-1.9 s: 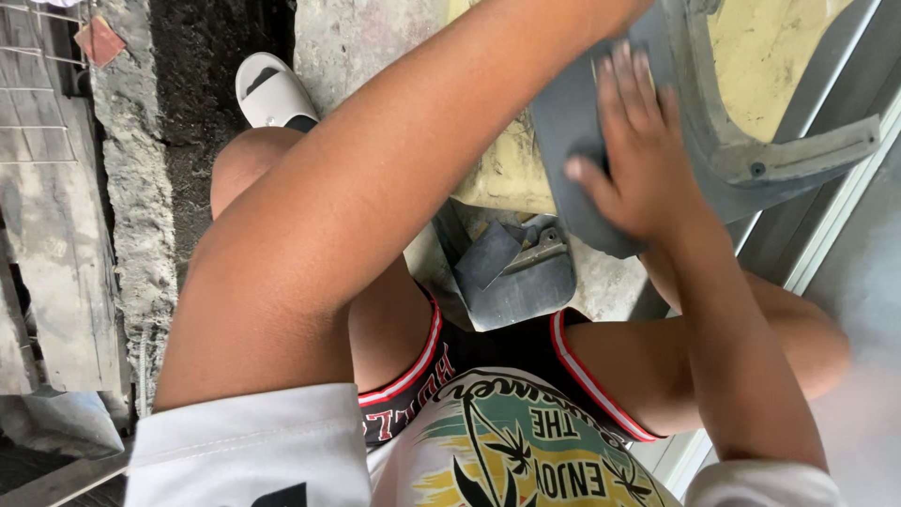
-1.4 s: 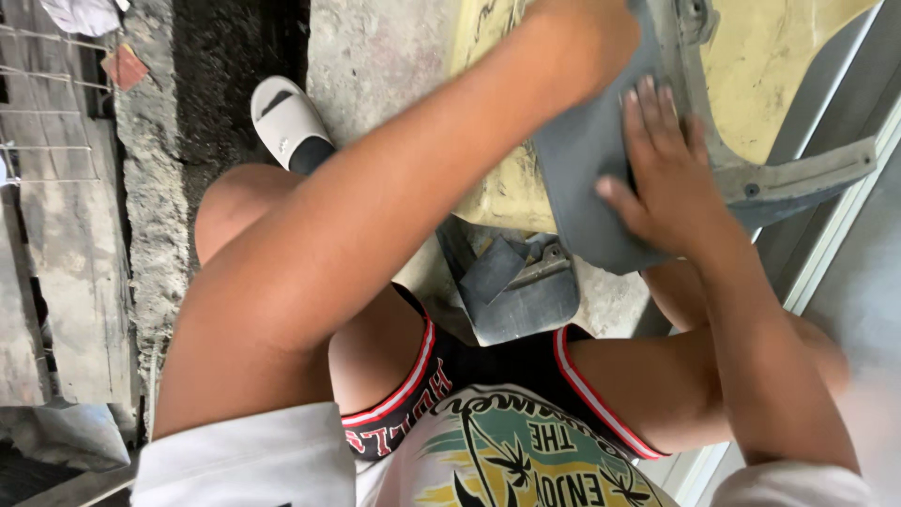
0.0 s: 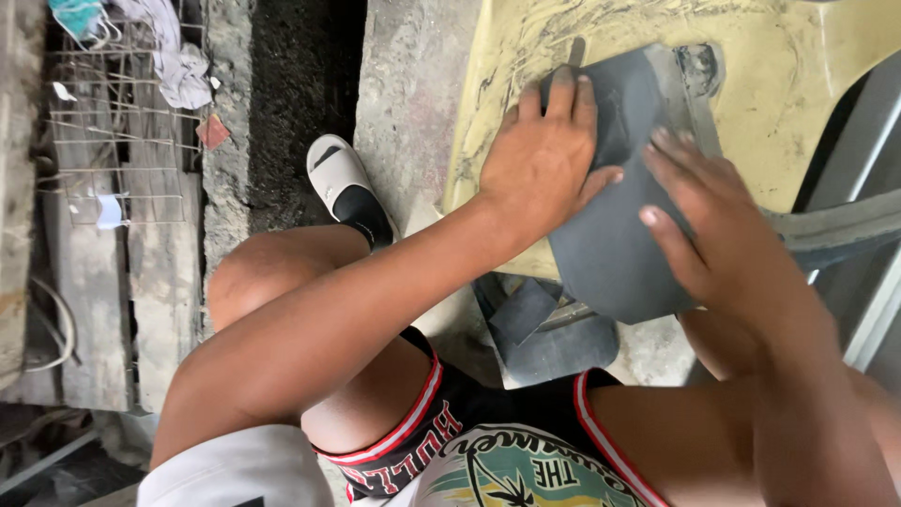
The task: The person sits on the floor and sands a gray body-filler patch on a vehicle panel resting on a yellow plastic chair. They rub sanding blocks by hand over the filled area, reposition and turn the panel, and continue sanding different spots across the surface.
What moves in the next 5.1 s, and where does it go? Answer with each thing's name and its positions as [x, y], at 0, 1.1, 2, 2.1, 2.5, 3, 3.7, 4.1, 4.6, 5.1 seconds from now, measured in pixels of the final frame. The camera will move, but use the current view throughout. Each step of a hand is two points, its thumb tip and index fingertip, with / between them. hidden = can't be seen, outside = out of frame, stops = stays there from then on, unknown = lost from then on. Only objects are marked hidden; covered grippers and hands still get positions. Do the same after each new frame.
gray plastic mud flap panel: [650, 204] [637, 215] [623, 207] [629, 205] [624, 205] [625, 202] [630, 192] [640, 195] [636, 192] [630, 189]
yellow sanding block wrapped in gray sandpaper: [598, 127] [625, 207] [607, 170] [606, 113] [599, 95] [528, 108] [575, 214] [578, 227] [581, 230] [579, 288]
left hand: [604, 170]/[577, 83] [576, 212]/[609, 186] [574, 165]/[625, 148] [578, 133]/[625, 113] [573, 122]/[615, 100] [521, 129]/[561, 115] [539, 249]/[580, 231] [551, 240]/[598, 238] [548, 233]/[583, 231] [548, 302]/[581, 307]
right hand: [647, 221]/[648, 159] [655, 258]/[664, 214] [638, 259]/[654, 208] [639, 259]/[654, 208] [638, 259]/[655, 210] [640, 259]/[653, 219] [624, 242]/[670, 161] [693, 207]/[703, 150] [689, 218]/[703, 164] [691, 217]/[709, 161]

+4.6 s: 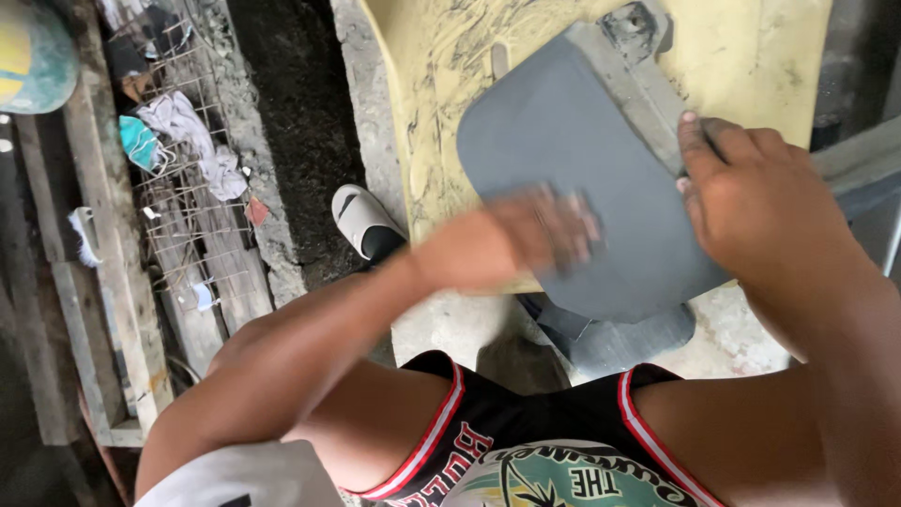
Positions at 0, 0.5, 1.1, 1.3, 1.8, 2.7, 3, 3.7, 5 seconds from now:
gray plastic mud flap panel: [612, 176] [603, 176] [601, 168] [608, 166] [617, 169] [677, 210] [657, 203] [680, 180] [670, 195]
yellow sanding block wrapped in gray sandpaper: [570, 228] [584, 289] [572, 247] [505, 158] [646, 231] [593, 246] [749, 268] [725, 260] [611, 286]
left hand: [536, 240]/[571, 229] [554, 310]/[590, 308] [545, 268]/[589, 265] [500, 198]/[539, 174] [631, 286]/[673, 256] [598, 196]/[601, 217] [567, 210]/[587, 175] [571, 170]/[582, 164] [552, 198]/[562, 174]
right hand: [687, 187]/[688, 122] [684, 186]/[688, 119] [678, 183]/[685, 117] [678, 183]/[684, 117] [681, 181]/[689, 116] [623, 279]/[609, 226] [716, 289]/[722, 246] [682, 301]/[690, 244] [627, 318]/[621, 271]

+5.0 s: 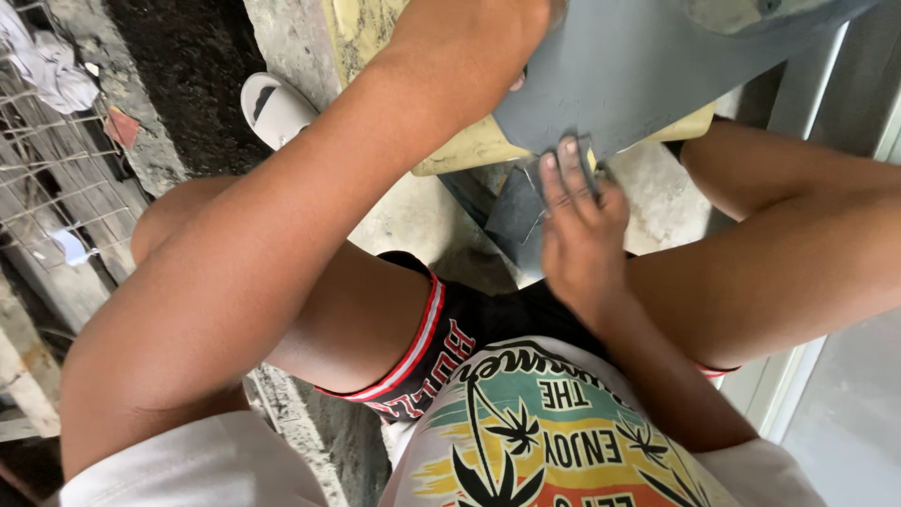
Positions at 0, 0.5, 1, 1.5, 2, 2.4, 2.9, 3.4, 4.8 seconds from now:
gray plastic mud flap panel: [641, 42] [621, 52] [627, 54] [624, 41] [634, 41] [630, 50] [632, 48] [640, 49] [615, 54]
yellow sanding block wrapped in gray sandpaper: [570, 166] [610, 142] [685, 114] [642, 121] [582, 143] [618, 131] [586, 141] [557, 156] [633, 159]
left hand: [507, 60]/[520, 25] [501, 60]/[523, 23] [499, 65]/[530, 15] [501, 54]/[536, 4] [501, 55]/[536, 7] [510, 51]/[534, 19] [504, 60]/[534, 15] stops
right hand: [585, 201]/[583, 145] [599, 188]/[600, 126] [630, 164]/[647, 106] [615, 165]/[630, 103] [586, 188]/[588, 129] [600, 177]/[606, 118] [586, 183]/[586, 124] [567, 189]/[564, 134] [627, 161]/[656, 149]

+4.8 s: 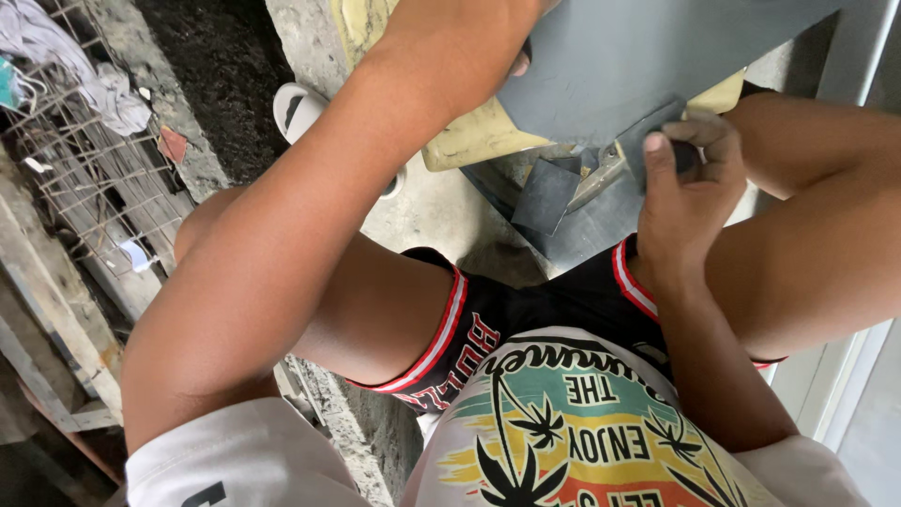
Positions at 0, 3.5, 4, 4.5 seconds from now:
gray plastic mud flap panel: [626, 35] [627, 23] [629, 19] [630, 15]
yellow sanding block wrapped in gray sandpaper: [655, 141] [676, 114] [818, 51] [679, 112]
right hand: [648, 143]/[679, 129] [682, 95]/[661, 126] [763, 66]/outside [644, 143]/[681, 104]

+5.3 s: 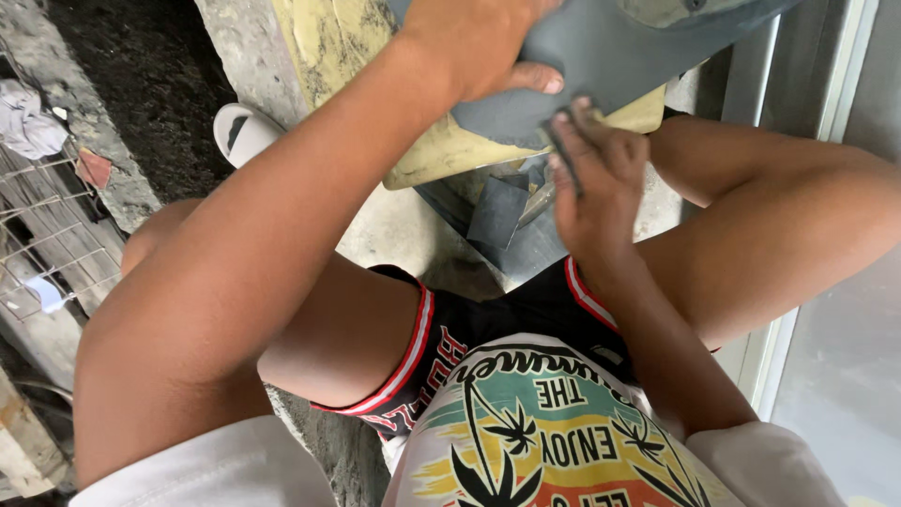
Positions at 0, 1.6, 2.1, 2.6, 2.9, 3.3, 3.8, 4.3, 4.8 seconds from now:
gray plastic mud flap panel: [598, 35] [449, 47] [447, 12] [491, 46] [560, 3] outside outside [578, 64] [564, 66]
yellow sanding block wrapped in gray sandpaper: [574, 138] [539, 142] outside hidden hidden hidden outside [504, 24] [474, 71]
left hand: [552, 90]/[559, 2] [525, 17]/outside unknown
right hand: [564, 161]/[565, 120] [541, 173]/[522, 140] [614, 6]/outside outside outside outside outside [520, 62]/[484, 35] [518, 68]/[479, 50]

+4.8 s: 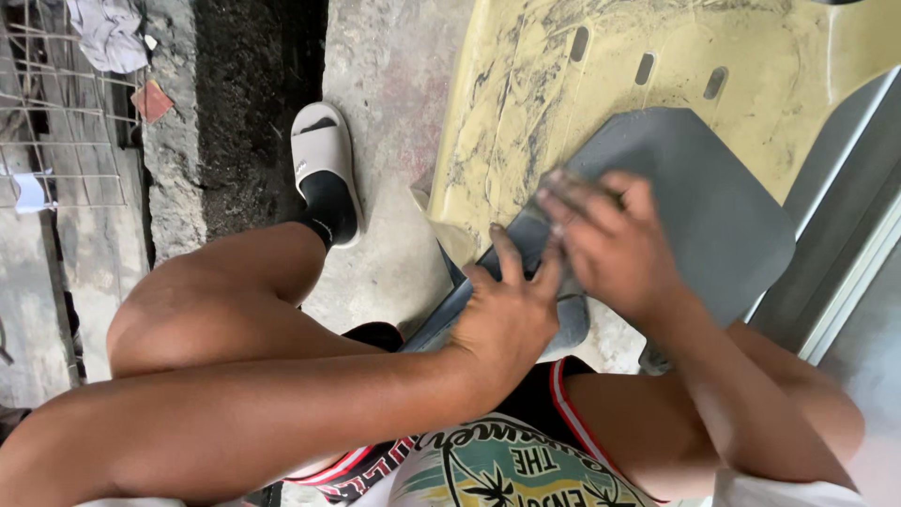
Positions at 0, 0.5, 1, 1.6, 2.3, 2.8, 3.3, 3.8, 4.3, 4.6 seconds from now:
gray plastic mud flap panel: [641, 232] [628, 229] [637, 233] [630, 231] [634, 230] [627, 232] [632, 241] [637, 242] [626, 252] [592, 257]
yellow sanding block wrapped in gray sandpaper: [566, 200] [684, 119] [615, 147] [629, 144] [584, 178] [713, 145] [575, 163] [604, 161] [587, 145] [556, 153]
left hand: [516, 307]/[523, 277] [513, 302]/[536, 256] [505, 298]/[531, 253] [503, 299]/[527, 254] [504, 298]/[530, 255] [500, 301]/[532, 259] [498, 300]/[524, 257] [486, 301]/[518, 259] [522, 306]/[531, 248] outside
right hand: [602, 214]/[577, 188] [646, 171]/[636, 157] [606, 189]/[596, 150] [630, 186]/[604, 162] [603, 201]/[572, 181] [685, 196]/[668, 163] [601, 202]/[576, 182] [602, 204]/[571, 169] [578, 192]/[572, 146] [550, 202]/[545, 165]

